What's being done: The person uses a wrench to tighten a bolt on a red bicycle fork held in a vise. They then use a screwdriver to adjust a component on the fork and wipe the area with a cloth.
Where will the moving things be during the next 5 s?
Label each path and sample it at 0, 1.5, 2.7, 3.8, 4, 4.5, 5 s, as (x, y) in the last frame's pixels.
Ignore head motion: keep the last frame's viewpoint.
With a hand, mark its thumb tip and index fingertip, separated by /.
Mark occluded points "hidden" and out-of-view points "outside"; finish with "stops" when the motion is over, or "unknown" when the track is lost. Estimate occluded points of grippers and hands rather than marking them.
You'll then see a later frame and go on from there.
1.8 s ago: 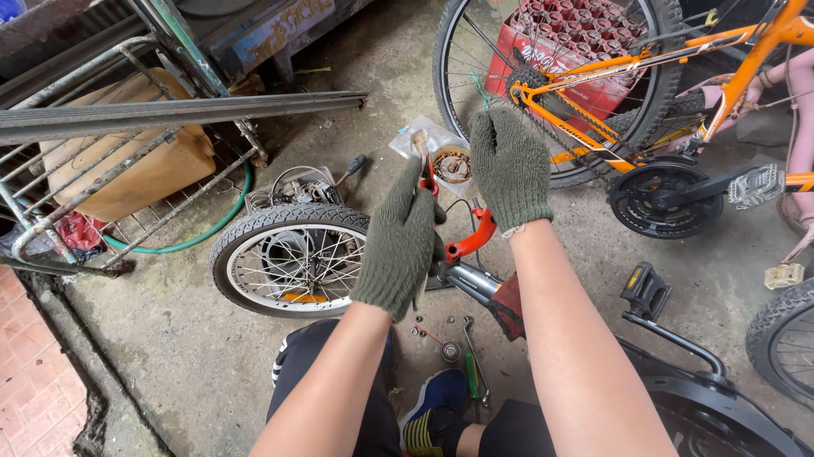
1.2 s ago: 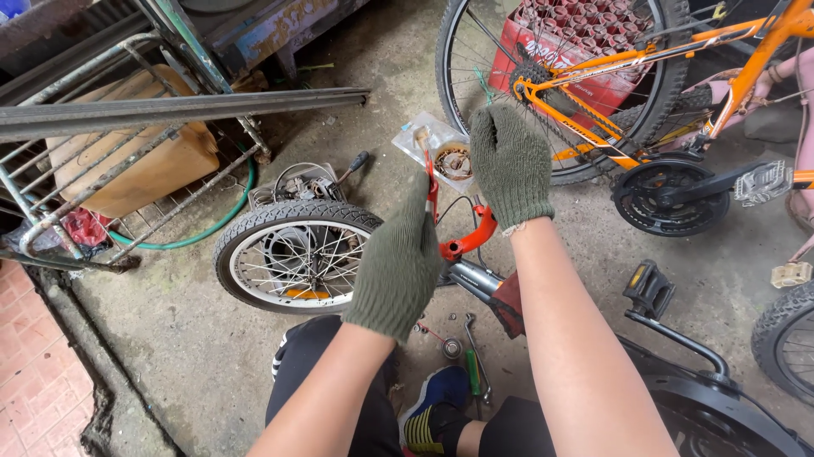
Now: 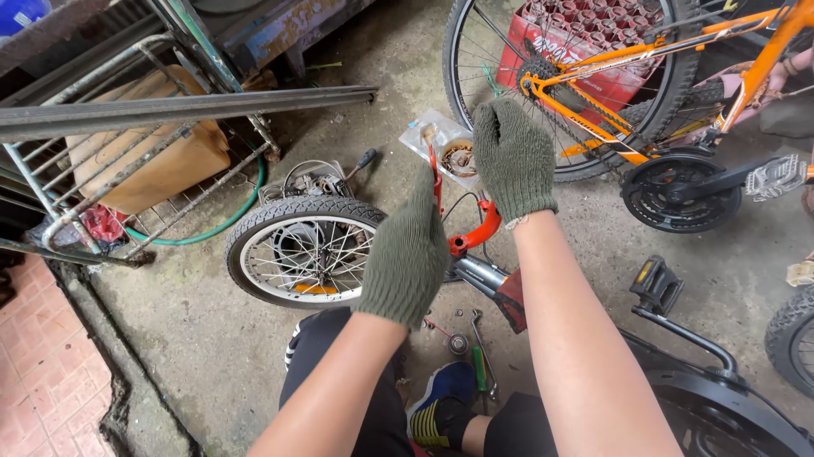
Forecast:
left hand: (440, 215)/(435, 172) (444, 227)/(436, 179) (451, 233)/(436, 191) (442, 225)/(432, 182) (443, 227)/(430, 179) (444, 227)/(431, 170) (437, 216)/(427, 167)

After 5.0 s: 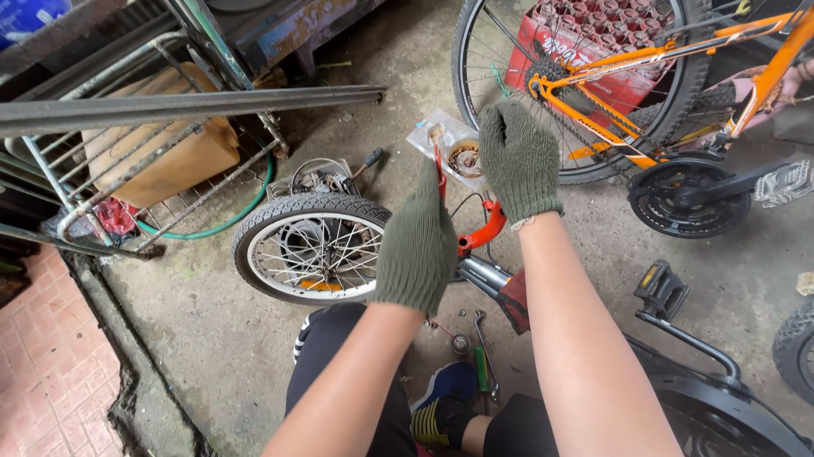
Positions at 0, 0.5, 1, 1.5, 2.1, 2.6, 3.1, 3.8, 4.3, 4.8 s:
left hand: (442, 212)/(432, 163) (453, 234)/(439, 179) (450, 216)/(438, 178) (451, 227)/(437, 180) (452, 221)/(439, 171) (448, 222)/(437, 172) (438, 190)/(433, 153) (434, 196)/(429, 157) (441, 214)/(435, 168) (439, 201)/(435, 161)

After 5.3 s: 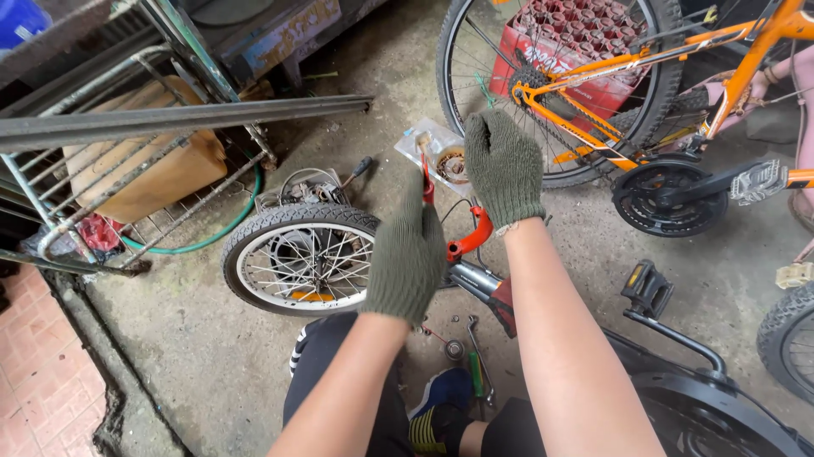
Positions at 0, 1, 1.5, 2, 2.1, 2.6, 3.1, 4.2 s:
left hand: (427, 206)/(423, 169) (435, 213)/(426, 191) (427, 214)/(419, 177) (423, 203)/(417, 168) (423, 199)/(418, 165) (426, 215)/(421, 179) (426, 208)/(420, 176) (437, 224)/(427, 191)

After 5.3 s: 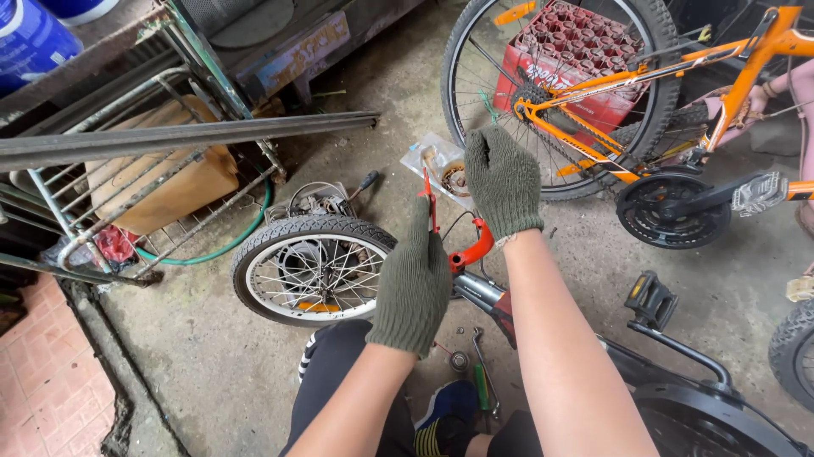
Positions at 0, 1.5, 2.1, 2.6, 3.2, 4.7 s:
white and green toothbrush: hidden hidden hidden hidden (473, 266) (453, 249)
left hand: (434, 234)/(425, 193) (434, 231)/(428, 193) (441, 255)/(429, 201) (455, 275)/(451, 224) (476, 263)/(458, 214) (444, 219)/(446, 224)
right hand: (475, 133)/(479, 149) (477, 132)/(480, 148) (479, 133)/(479, 149) (476, 134)/(477, 147) (508, 278)/(519, 251) (469, 311)/(469, 284)

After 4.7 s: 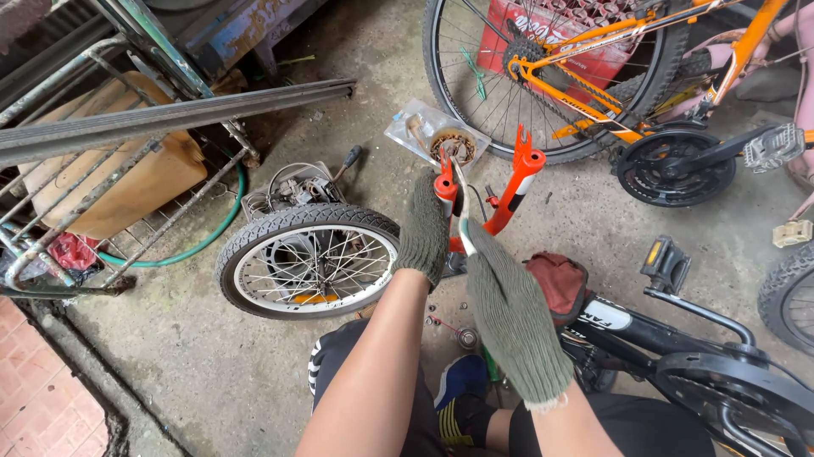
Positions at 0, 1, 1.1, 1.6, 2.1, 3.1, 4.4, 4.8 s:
red bicycle fork: (483, 218) (486, 213) (486, 214) (487, 215) (480, 215) (499, 212) (490, 218) (491, 219)
white and green toothbrush: (463, 218) (461, 195) (469, 208) (472, 214) (470, 214) (466, 207) (479, 226) (475, 227)
left hand: (459, 188)/(460, 193) (469, 212)/(446, 172) (472, 209)/(452, 176) (477, 198)/(462, 192) (460, 170)/(463, 196) (478, 188)/(477, 188) (469, 188)/(469, 195) (478, 188)/(474, 193)
right hand: (486, 282)/(482, 254) (495, 247)/(488, 227) (500, 247)/(493, 229) (493, 255)/(496, 247) (517, 283)/(503, 270) (481, 266)/(479, 229) (501, 281)/(502, 253) (497, 280)/(499, 260)

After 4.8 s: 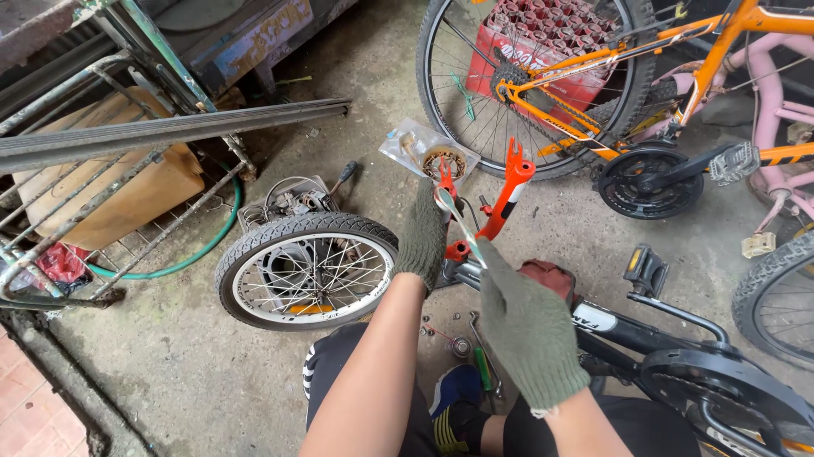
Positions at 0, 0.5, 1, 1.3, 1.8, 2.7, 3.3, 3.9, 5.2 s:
white and green toothbrush: (466, 232) (463, 222) (462, 203) (479, 214) (485, 212) (500, 247) hidden hidden hidden
left hand: (467, 197)/(464, 203) (453, 195)/(441, 182) (441, 178)/(432, 168) (447, 175)/(435, 162) (447, 181)/(438, 170) (440, 178)/(431, 161) (476, 188)/(455, 175) (461, 167)/(454, 186) (448, 159)/(452, 177)
right hand: (487, 282)/(488, 263) (485, 272)/(485, 240) (475, 245)/(477, 225) (487, 247)/(495, 230) (495, 253)/(503, 223) (494, 272)/(511, 265) (499, 283)/(507, 283) (467, 254)/(473, 232) (470, 231)/(463, 246)

